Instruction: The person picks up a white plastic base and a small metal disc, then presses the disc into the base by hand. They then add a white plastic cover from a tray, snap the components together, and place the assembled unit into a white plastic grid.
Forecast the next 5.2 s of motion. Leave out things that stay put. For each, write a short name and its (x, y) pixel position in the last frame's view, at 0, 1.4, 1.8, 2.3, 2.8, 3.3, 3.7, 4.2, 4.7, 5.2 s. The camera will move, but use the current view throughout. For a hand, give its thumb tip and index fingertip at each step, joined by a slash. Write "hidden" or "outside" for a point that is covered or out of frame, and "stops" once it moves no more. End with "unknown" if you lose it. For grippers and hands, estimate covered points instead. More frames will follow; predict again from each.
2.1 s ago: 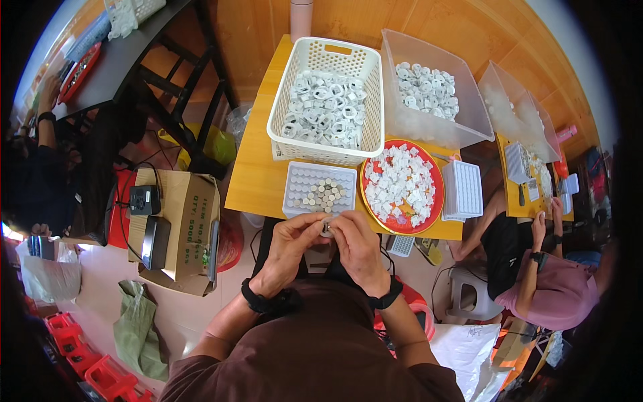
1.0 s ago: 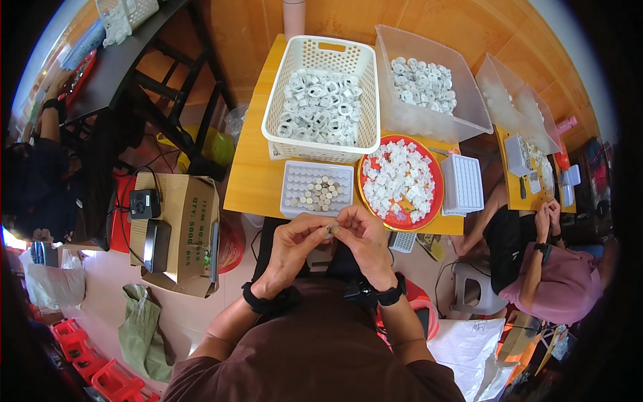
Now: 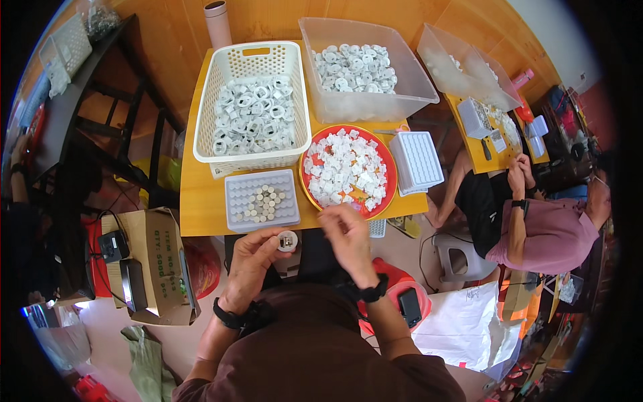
white round plastic base: (287, 241) (284, 245) (282, 248) (287, 247) (291, 242) (291, 238) (299, 237) (307, 239) (305, 233) (311, 229)
left hand: (275, 239)/(284, 231) (273, 241)/(283, 231) (275, 243)/(285, 232) (281, 244)/(290, 233) (287, 241)/(290, 233) (284, 236)/(287, 230) (293, 244)/(295, 226) (299, 247)/(301, 228) (298, 239)/(303, 225) (304, 232)/(308, 226)
right hand: (324, 220)/(324, 216) (301, 245)/(294, 236) (292, 248)/(284, 241) (293, 245)/(290, 239) (295, 240)/(297, 235) (294, 240)/(297, 234) (305, 239)/(305, 228) (311, 243)/(311, 232) (310, 240)/(318, 232) (315, 236)/(322, 232)

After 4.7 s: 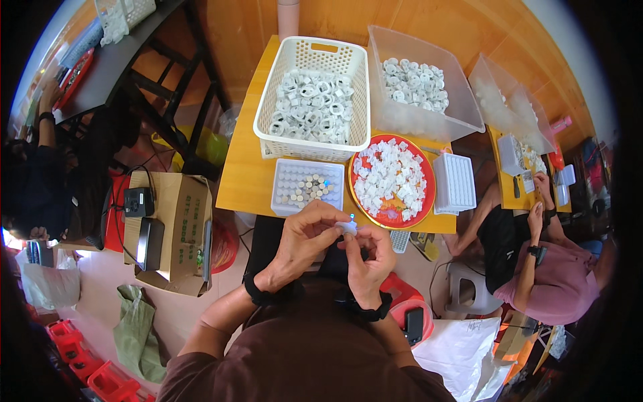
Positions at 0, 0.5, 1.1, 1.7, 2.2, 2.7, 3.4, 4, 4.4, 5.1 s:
white round plastic base: hidden hidden hidden hidden hidden hidden (320, 195) (333, 221) (328, 243) (309, 227)
left hand: (339, 232)/(348, 219) (345, 227)/(352, 221) (304, 222)/(310, 210) (263, 225)/(268, 217) (258, 227)/(262, 220) (253, 221)/(259, 215) (279, 199)/(291, 184) (322, 224)/(327, 212) (311, 230)/(321, 226) (297, 221)/(311, 215)
right hand: (349, 235)/(358, 229) (354, 233)/(361, 230) (444, 113)/(449, 104) (329, 127)/(325, 122) (285, 140)/(280, 129) (297, 136)/(295, 127) (323, 204)/(326, 180) (330, 236)/(345, 210) (327, 258)/(329, 227) (338, 194)/(339, 184)

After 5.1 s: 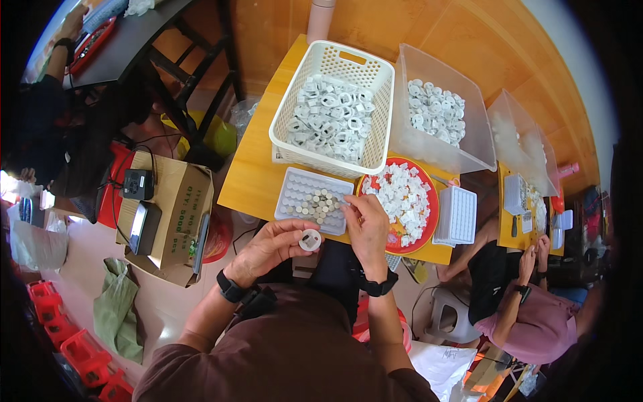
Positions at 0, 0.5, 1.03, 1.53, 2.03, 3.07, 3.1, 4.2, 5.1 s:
white round plastic base: (310, 240) (313, 227) (325, 235) (314, 234) (308, 228) (308, 236) (307, 235) (320, 239) (329, 241)
small metal disc: hidden (339, 210) (327, 235) hidden hidden (306, 235) (305, 235) hidden hidden
left hand: (299, 233)/(314, 228) (299, 222)/(315, 216) (313, 232)/(323, 225) (304, 235)/(311, 225) (302, 227)/(309, 219) (298, 232)/(307, 226) (297, 232)/(306, 224) (310, 235)/(318, 229) (322, 238)/(330, 232)
right hand: (344, 211)/(346, 200) (342, 216)/(344, 209) (336, 239)/(338, 231) (326, 248)/(329, 236) (320, 251)/(325, 232) (336, 232)/(338, 223) (337, 224)/(340, 216) (328, 244)/(326, 240) (338, 244)/(342, 238)

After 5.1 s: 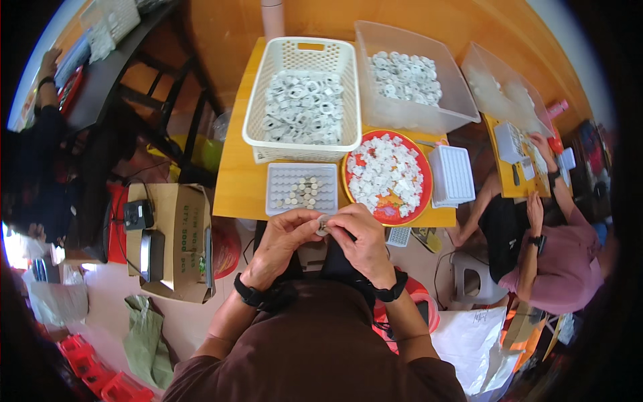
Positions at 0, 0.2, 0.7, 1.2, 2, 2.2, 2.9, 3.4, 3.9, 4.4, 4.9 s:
white round plastic base: (323, 226) (319, 230) (334, 240) (340, 246) (327, 236) (323, 236) (322, 239) (326, 237) (325, 238) (329, 232) (330, 234)
small white plastic cover: hidden hidden hidden hidden (359, 226) (329, 235) (323, 238) (327, 237) (326, 238) hidden hidden
left hand: (315, 225)/(322, 217) (313, 227)/(320, 221) (329, 240)/(334, 232) (333, 247)/(338, 239) (318, 231)/(326, 226) (312, 231)/(322, 224) (314, 233)/(324, 226) (320, 231)/(329, 225) (321, 232)/(329, 226) (326, 230)/(329, 223) (326, 231)/(327, 225)
right hand: (332, 227)/(333, 220) (327, 230)/(328, 224) (356, 227)/(359, 223) (396, 213)/(403, 208) (363, 230)/(362, 219) (339, 235)/(335, 227) (331, 239)/(328, 233) (335, 238)/(336, 234) (333, 239)/(333, 237) (341, 233)/(344, 225) (330, 231)/(336, 230)

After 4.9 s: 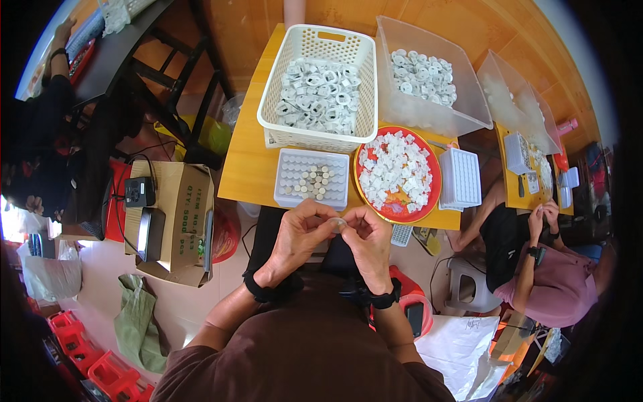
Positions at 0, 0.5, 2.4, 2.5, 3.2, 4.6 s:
white round plastic base: (339, 225) (336, 224) (349, 202) (391, 155) hidden hidden
left hand: (335, 222)/(336, 216) (332, 220)/(334, 212) (333, 213)/(338, 196) (332, 208)/(338, 177) unknown
right hand: (339, 222)/(344, 221) (343, 227)/(345, 218) (358, 208)/(363, 204) (396, 166)/(400, 161) (404, 167)/(402, 159) (331, 121)/(330, 120)

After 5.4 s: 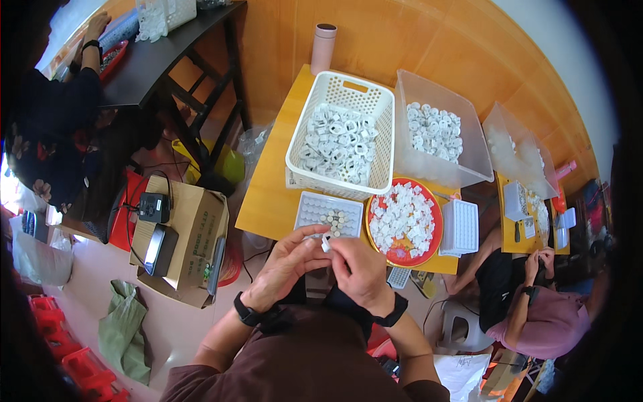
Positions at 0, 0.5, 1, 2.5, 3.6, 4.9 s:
white round plastic base: (325, 242) (331, 254) (339, 269) (318, 257) (321, 259) (327, 260)
left hand: (308, 238)/(325, 230) (318, 246)/(331, 243) (328, 268)/(335, 257) (306, 254)/(316, 246) (310, 255)/(320, 250) (320, 256)/(328, 249)
right hand: (337, 251)/(335, 239) (338, 269)/(353, 246) (333, 279)/(344, 256) (332, 256)/(336, 252) (356, 228)/(357, 221) (335, 262)/(337, 256)

